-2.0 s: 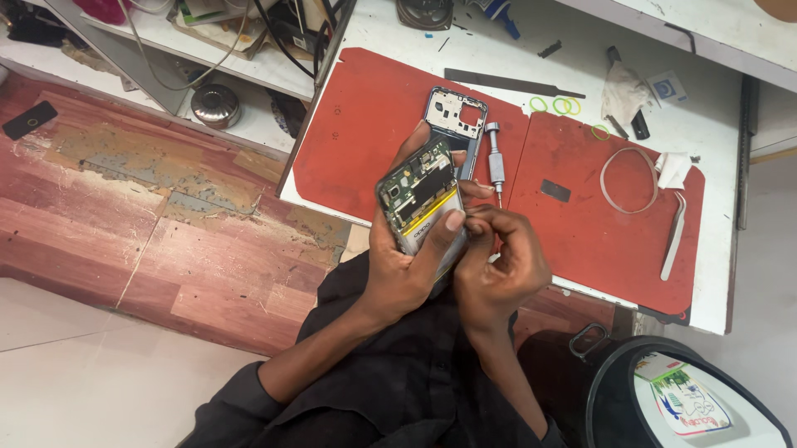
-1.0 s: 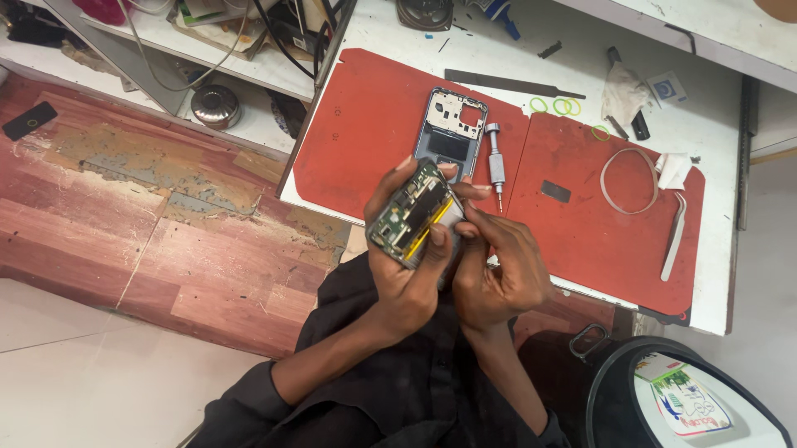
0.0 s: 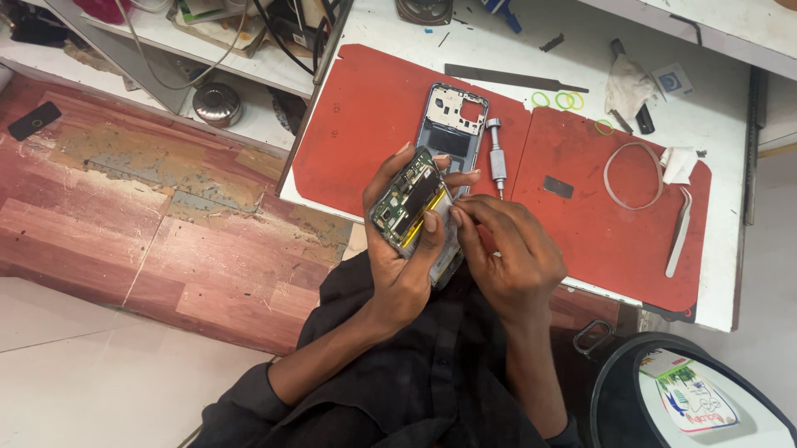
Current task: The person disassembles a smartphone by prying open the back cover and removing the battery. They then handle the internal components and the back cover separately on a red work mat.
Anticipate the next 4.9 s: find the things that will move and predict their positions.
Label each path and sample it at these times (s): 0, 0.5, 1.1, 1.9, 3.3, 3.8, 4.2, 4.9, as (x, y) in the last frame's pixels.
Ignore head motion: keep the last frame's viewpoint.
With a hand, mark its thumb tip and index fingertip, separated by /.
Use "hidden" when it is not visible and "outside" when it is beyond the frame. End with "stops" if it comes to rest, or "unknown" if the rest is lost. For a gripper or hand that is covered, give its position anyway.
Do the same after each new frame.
left hand: (436, 218)/(405, 156) (441, 223)/(410, 156) (442, 211)/(396, 147) (439, 214)/(389, 162) (457, 202)/(419, 165) (462, 212)/(441, 162) (458, 207)/(440, 179) (463, 224)/(430, 163)
right hand: (457, 206)/(467, 202) (470, 213)/(472, 203) (469, 222)/(482, 216) (457, 221)/(470, 218) (462, 231)/(473, 228) (466, 234)/(479, 231) (455, 245)/(469, 242) (475, 225)/(483, 218)

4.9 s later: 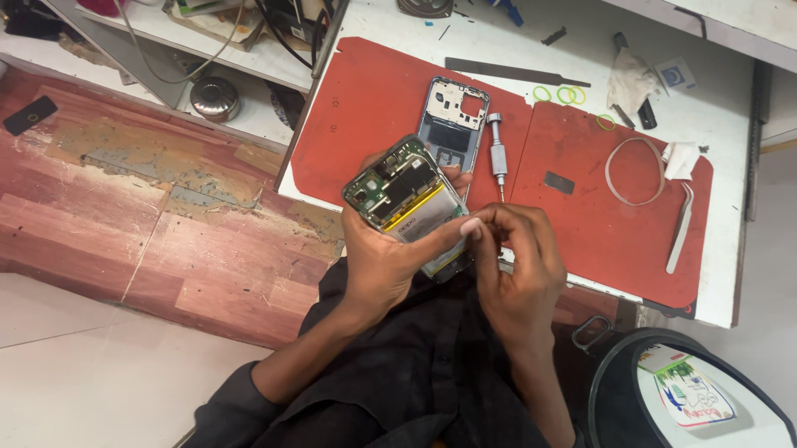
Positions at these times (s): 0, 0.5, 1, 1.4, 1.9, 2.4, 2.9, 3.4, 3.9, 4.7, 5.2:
opened smartphone with exposed battery: (412, 209) (413, 212) (424, 216) (427, 223) (410, 212) (460, 207) (469, 215) (531, 221) (590, 208) (529, 212) (593, 158)
left hand: (465, 222)/(431, 159) (460, 224)/(438, 151) (460, 234)/(446, 157) (461, 217)/(449, 168) (463, 199)/(444, 172) (509, 201)/(514, 164) (366, 179)/(511, 169) (499, 176)/(576, 192) (571, 187)/(614, 201) (510, 133)/(568, 175) (583, 127)/(618, 156)
right hand: (477, 222)/(485, 215) (482, 222)/(481, 217) (489, 222)/(477, 223) (449, 258)/(481, 231) (485, 222)/(481, 224) (511, 215)/(526, 213) (519, 213)/(527, 222) (567, 217)/(573, 241) (581, 218)/(589, 229) (554, 206)/(570, 219) (587, 175)/(605, 209)

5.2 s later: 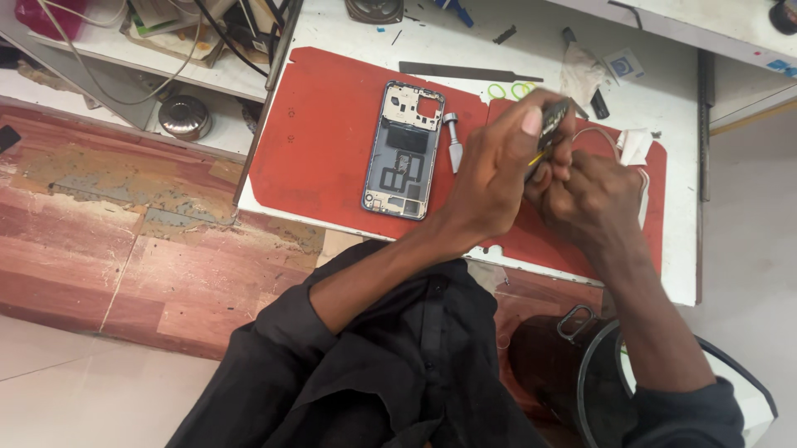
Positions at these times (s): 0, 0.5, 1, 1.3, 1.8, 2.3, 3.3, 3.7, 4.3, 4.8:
opened smartphone with exposed battery: (545, 139) (512, 166) (489, 173) (463, 166) (450, 164) (440, 165) (443, 192) (438, 186) (445, 184) (464, 209)
small flat black pry card: hidden hidden hidden (553, 166) (510, 175) (496, 177) hidden hidden (498, 190) hidden
left hand: (532, 109)/(569, 138) (526, 96)/(561, 113) (550, 184)/(497, 140) (506, 172)/(473, 125) (488, 176)/(464, 125) (484, 179)/(462, 140) (505, 198)/(495, 173) (499, 192)/(487, 174) (490, 178)/(492, 165) (522, 228)/(508, 203)
right hand: (547, 161)/(566, 192) (543, 189)/(554, 195) (543, 184)/(538, 166) (556, 174)/(571, 159) (525, 183)/(541, 168) (501, 189)/(513, 185) (505, 211)/(514, 202) (495, 205)/(506, 200) (498, 197)/(509, 187) (520, 219)/(526, 223)

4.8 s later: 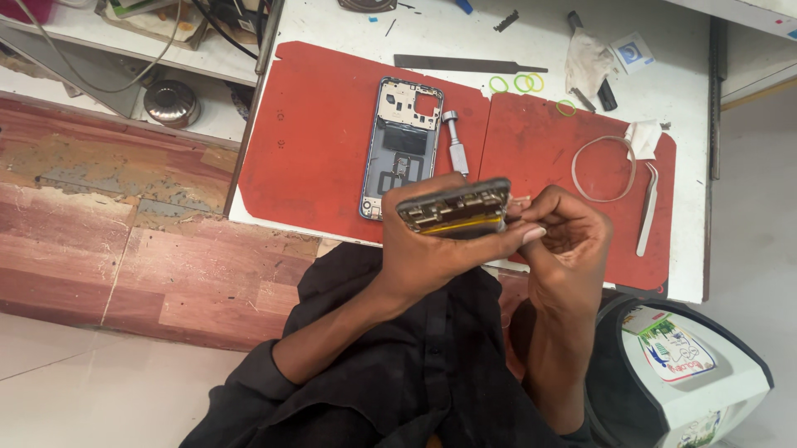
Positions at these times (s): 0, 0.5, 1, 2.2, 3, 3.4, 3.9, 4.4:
opened smartphone with exposed battery: (457, 215) (445, 193) (452, 198) (423, 193) (452, 199) (441, 201) (441, 185) (426, 180)
small flat black pry card: hidden hidden hidden (490, 215) (496, 219) (495, 214) (495, 207) (508, 207)
left hand: (520, 237)/(505, 208) (510, 213)/(496, 183) (506, 196)/(499, 185) (466, 174)/(467, 166) (510, 230)/(495, 185) (505, 217)/(493, 197) (487, 195)/(485, 162) (478, 179)/(466, 159)
right hand: (519, 219)/(526, 224) (508, 212)/(517, 212) (503, 215)/(515, 200) (494, 220)/(505, 201) (507, 219)/(495, 208) (499, 218)/(496, 217) (498, 214)/(507, 201) (514, 197)/(524, 183)

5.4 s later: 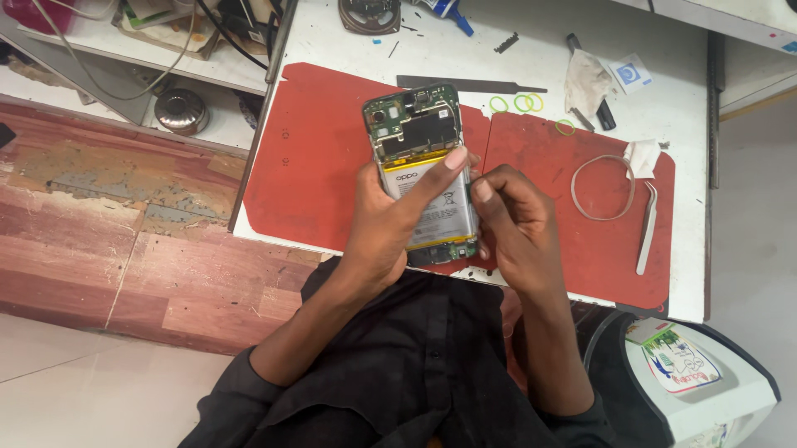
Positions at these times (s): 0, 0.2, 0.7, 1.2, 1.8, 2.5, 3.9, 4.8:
opened smartphone with exposed battery: (421, 175) (420, 185) (410, 181) (428, 199) (518, 215) (504, 212) (540, 205) (495, 169)
left hand: (453, 162)/(460, 157) (404, 148)/(473, 138) (333, 206)/(466, 153) (399, 181)/(506, 171) (495, 180)/(559, 190) (477, 170)/(553, 175) (544, 167)/(579, 177) (478, 60)/(562, 101)
right hand: (482, 185)/(470, 199) (480, 185)/(473, 197) (421, 230)/(455, 188) (452, 213)/(474, 209) (524, 223)/(547, 236) (509, 224)/(538, 196) (549, 214)/(563, 243) (517, 167)/(534, 151)

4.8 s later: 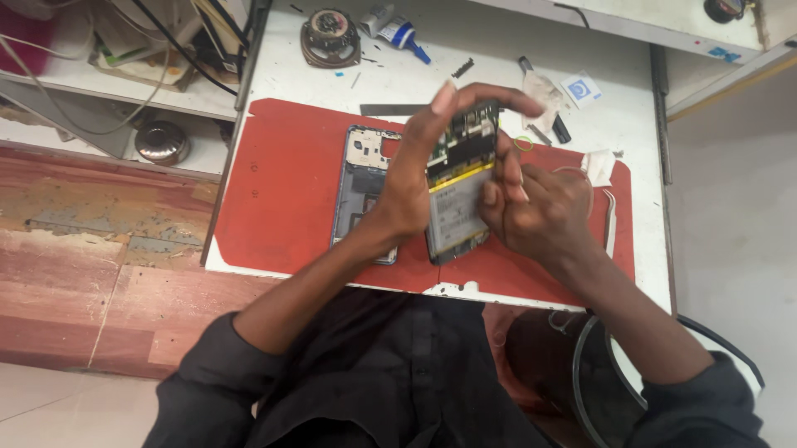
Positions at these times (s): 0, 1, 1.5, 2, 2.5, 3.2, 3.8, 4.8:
opened smartphone with exposed battery: (461, 182) (411, 147) (372, 139) (424, 156) (436, 170) (442, 180) (447, 179) (418, 171)
left hand: (434, 87)/(515, 117) (371, 43)/(444, 87) (305, 39)/(396, 79) (411, 82)/(467, 102) (448, 124)/(497, 112) (459, 114)/(494, 142) (452, 124)/(490, 140) (405, 116)/(450, 127)
right hand: (488, 179)/(502, 163) (474, 174)/(487, 187) (427, 224)/(434, 183) (464, 186)/(478, 157) (451, 186)/(462, 167) (462, 185)/(479, 185) (467, 191)/(487, 207) (468, 185)/(464, 176)

